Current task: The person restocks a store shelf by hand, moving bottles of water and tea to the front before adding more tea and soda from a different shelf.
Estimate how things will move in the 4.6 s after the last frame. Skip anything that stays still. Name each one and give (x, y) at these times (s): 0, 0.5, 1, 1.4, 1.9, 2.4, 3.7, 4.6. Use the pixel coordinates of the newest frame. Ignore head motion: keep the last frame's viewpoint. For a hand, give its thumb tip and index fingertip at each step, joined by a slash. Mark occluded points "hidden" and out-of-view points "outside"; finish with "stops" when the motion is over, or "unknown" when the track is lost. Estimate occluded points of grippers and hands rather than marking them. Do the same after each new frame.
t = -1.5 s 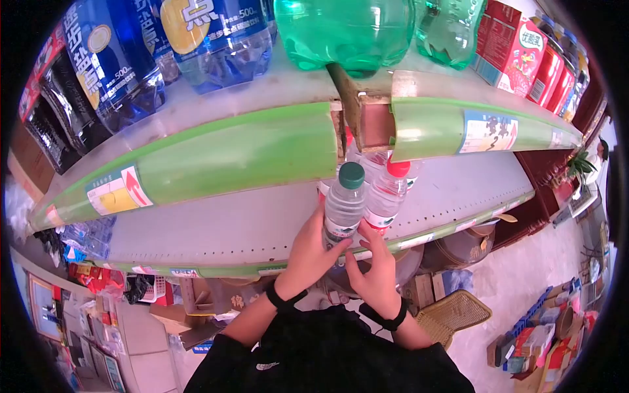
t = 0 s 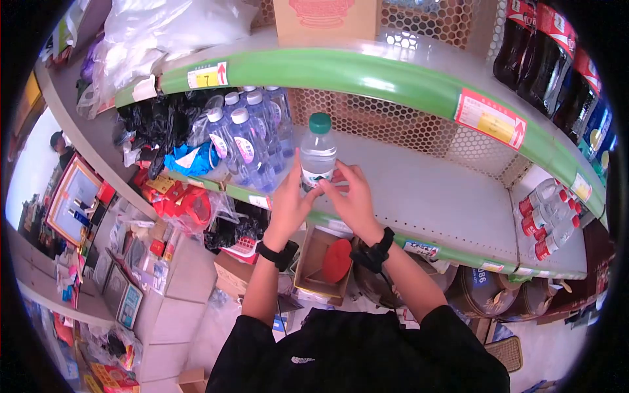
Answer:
green-capped water bottle: (317, 157) (309, 160) (278, 152) stops
red-capped water bottle: (555, 239) (555, 239) (555, 239) (555, 239) (555, 239) (555, 239) (502, 212) (357, 166)
left hand: (318, 188)/(297, 150) (311, 194)/(293, 166) (289, 194)/(270, 176) (286, 189)/(268, 174) (409, 226)/(408, 218) (539, 261)/(544, 247) (489, 255)/(489, 223) (344, 214)/(332, 179)
right hand: (321, 184)/(332, 158) (313, 185)/(326, 166) (285, 182)/(300, 165) (298, 195)/(306, 170) (501, 237)/(500, 227) (560, 261)/(562, 256) (487, 237)/(498, 217) (343, 198)/(371, 181)

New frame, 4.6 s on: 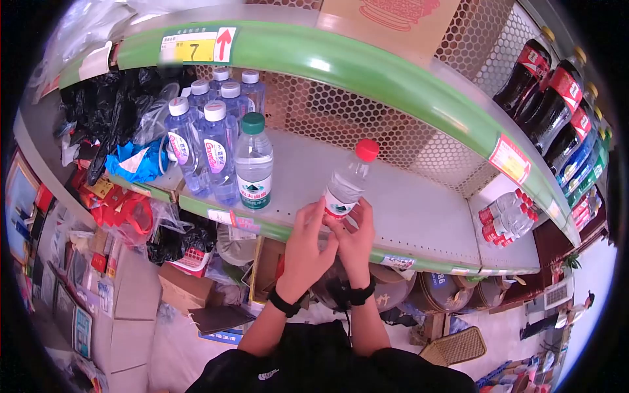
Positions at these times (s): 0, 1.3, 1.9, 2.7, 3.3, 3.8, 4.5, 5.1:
red-capped water bottle: (348, 183) (275, 126) (269, 126) (267, 134) stops
red-capped water bottle: (501, 224) (501, 224) (501, 224) (501, 224) (504, 221) (503, 223) (441, 206) (317, 184)
left hand: (332, 235)/(321, 197) (303, 212)/(303, 188) (307, 213)/(304, 189) (464, 243)/(467, 230) (490, 252)/(492, 223) (492, 253)/(495, 224) (435, 245)/(427, 214) (319, 230)/(297, 199)
right hand: (327, 216)/(355, 196) (272, 153)/(283, 120) (270, 154)/(279, 121) (490, 244)/(491, 234) (500, 248)/(506, 235) (497, 248)/(503, 234) (438, 242)/(445, 221) (324, 227)/(332, 199)

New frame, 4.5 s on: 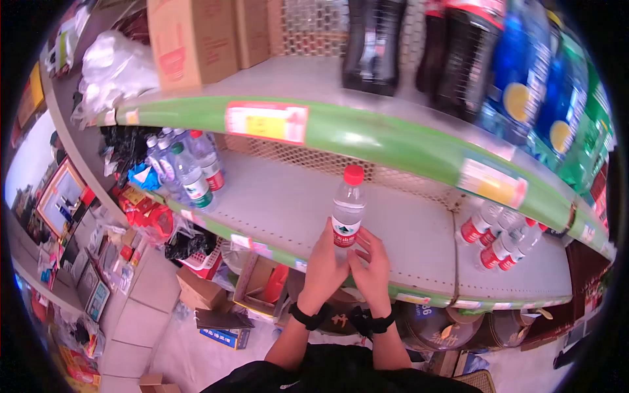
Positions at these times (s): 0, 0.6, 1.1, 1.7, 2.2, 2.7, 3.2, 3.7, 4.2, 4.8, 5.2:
red-capped water bottle: (347, 208) (217, 187) (207, 182) stops
red-capped water bottle: (505, 244) (505, 244) (505, 244) (505, 244) (505, 244) (509, 241) (494, 240) (422, 228) (276, 198) (233, 179) (238, 158)
left hand: (349, 255)/(328, 217) (227, 223)/(207, 197) (216, 216)/(198, 194) (273, 218)/(268, 201) (458, 268)/(466, 250) (494, 278)/(492, 244) (479, 281)/(477, 245) (406, 273)/(397, 234) (279, 247)/(257, 206) (246, 224)/(232, 198) (259, 189)/(248, 173)
right hand: (350, 252)/(362, 228) (228, 221)/(239, 201) (214, 216)/(224, 196) (283, 243)/(281, 223) (487, 256)/(490, 245) (502, 260)/(511, 253) (476, 264)/(491, 253) (396, 255)/(418, 239) (271, 232)/(291, 212) (248, 212)/(257, 191) (254, 183)/(256, 167)

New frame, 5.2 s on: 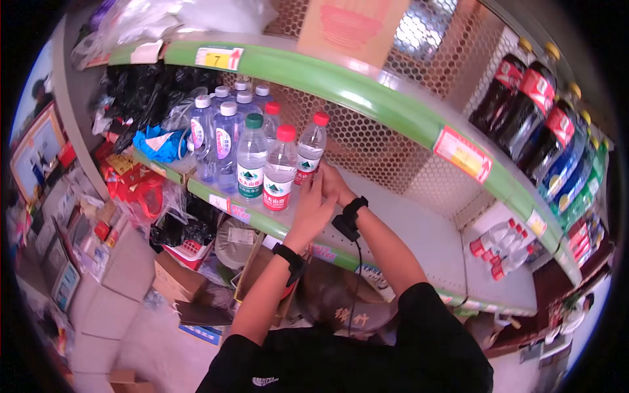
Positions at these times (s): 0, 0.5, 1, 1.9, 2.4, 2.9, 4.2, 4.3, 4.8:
red-capped water bottle: (311, 150) (294, 125) (290, 115) (297, 126) stops
red-capped water bottle: (511, 262) (511, 262) (511, 262) (511, 262) (511, 262) (508, 267) (431, 218) (406, 203) (307, 158)
left hand: (337, 190)/(317, 169) (326, 163)/(298, 146) (326, 164)/(299, 149) (396, 269)/(396, 254) (466, 285)/(468, 272) (497, 296)/(499, 278) (430, 256)/(412, 225) (409, 243)/(387, 213) (325, 210)/(307, 188)
right hand: (306, 179)/(309, 162) (289, 169)/(286, 154) (285, 170)/(281, 156) (415, 274)/(411, 260) (488, 277)/(488, 271) (497, 276)/(508, 269) (410, 245)/(419, 232) (386, 235)/(397, 221) (304, 191)/(313, 178)

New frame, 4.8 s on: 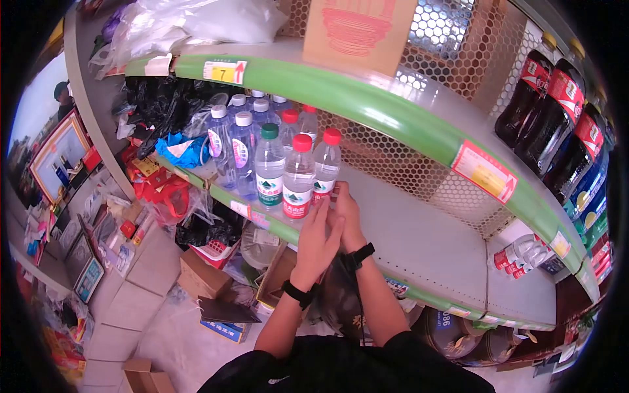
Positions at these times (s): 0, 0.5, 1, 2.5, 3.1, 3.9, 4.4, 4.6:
red-capped water bottle: (325, 167) (312, 155) (314, 165) stops
red-capped water bottle: (514, 252) (514, 252) (514, 252) (514, 252) (513, 261) (494, 256) (437, 224) (403, 206)
left hand: (342, 221)/(325, 197) (342, 215)/(325, 190) (331, 218)/(314, 201) (302, 212)/(280, 200) (511, 281)/(505, 252) (499, 277)/(492, 250) (441, 256)/(426, 224) (409, 246)/(387, 213)
right hand: (324, 199)/(334, 186) (310, 200)/(317, 178) (365, 238)/(364, 219) (499, 293)/(500, 284) (502, 278)/(516, 264) (481, 273)/(493, 256) (430, 261)/(437, 235) (399, 253)/(403, 225)

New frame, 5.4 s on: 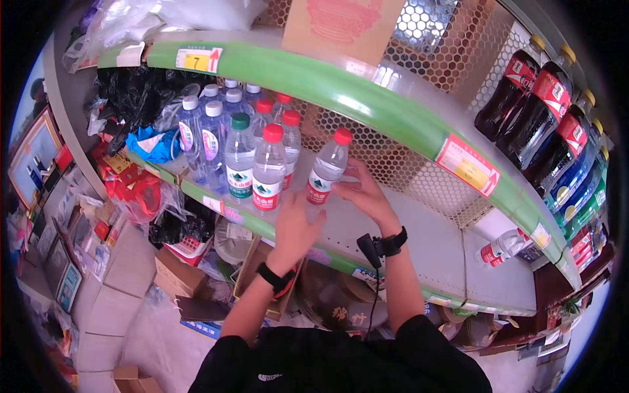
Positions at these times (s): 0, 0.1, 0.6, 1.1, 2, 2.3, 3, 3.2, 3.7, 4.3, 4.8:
red-capped water bottle: (327, 168) (325, 167) (311, 142) (305, 127) (301, 154) stops
red-capped water bottle: (499, 246) (499, 246) (499, 246) (499, 246) (499, 246) (499, 246) (501, 252) (494, 255) (463, 239) (332, 198) (298, 181)
left hand: (323, 215)/(304, 186) (336, 229)/(326, 202) (332, 215)/(321, 186) (328, 212)/(317, 184) (380, 228)/(376, 210) (484, 272)/(482, 251) (507, 268)/(507, 246) (500, 270)/(495, 243) (462, 267)/(454, 234) (336, 241)/(311, 210) (304, 232)/(279, 204)
right hand: (335, 185)/(343, 161) (329, 174)/(337, 151) (310, 147)/(318, 127) (299, 141)/(307, 121) (480, 281)/(479, 270) (498, 270)/(500, 260) (490, 262)/(497, 253) (488, 264)/(494, 254) (447, 259)/(458, 247) (319, 230)/(339, 211) (289, 215)/(312, 197)

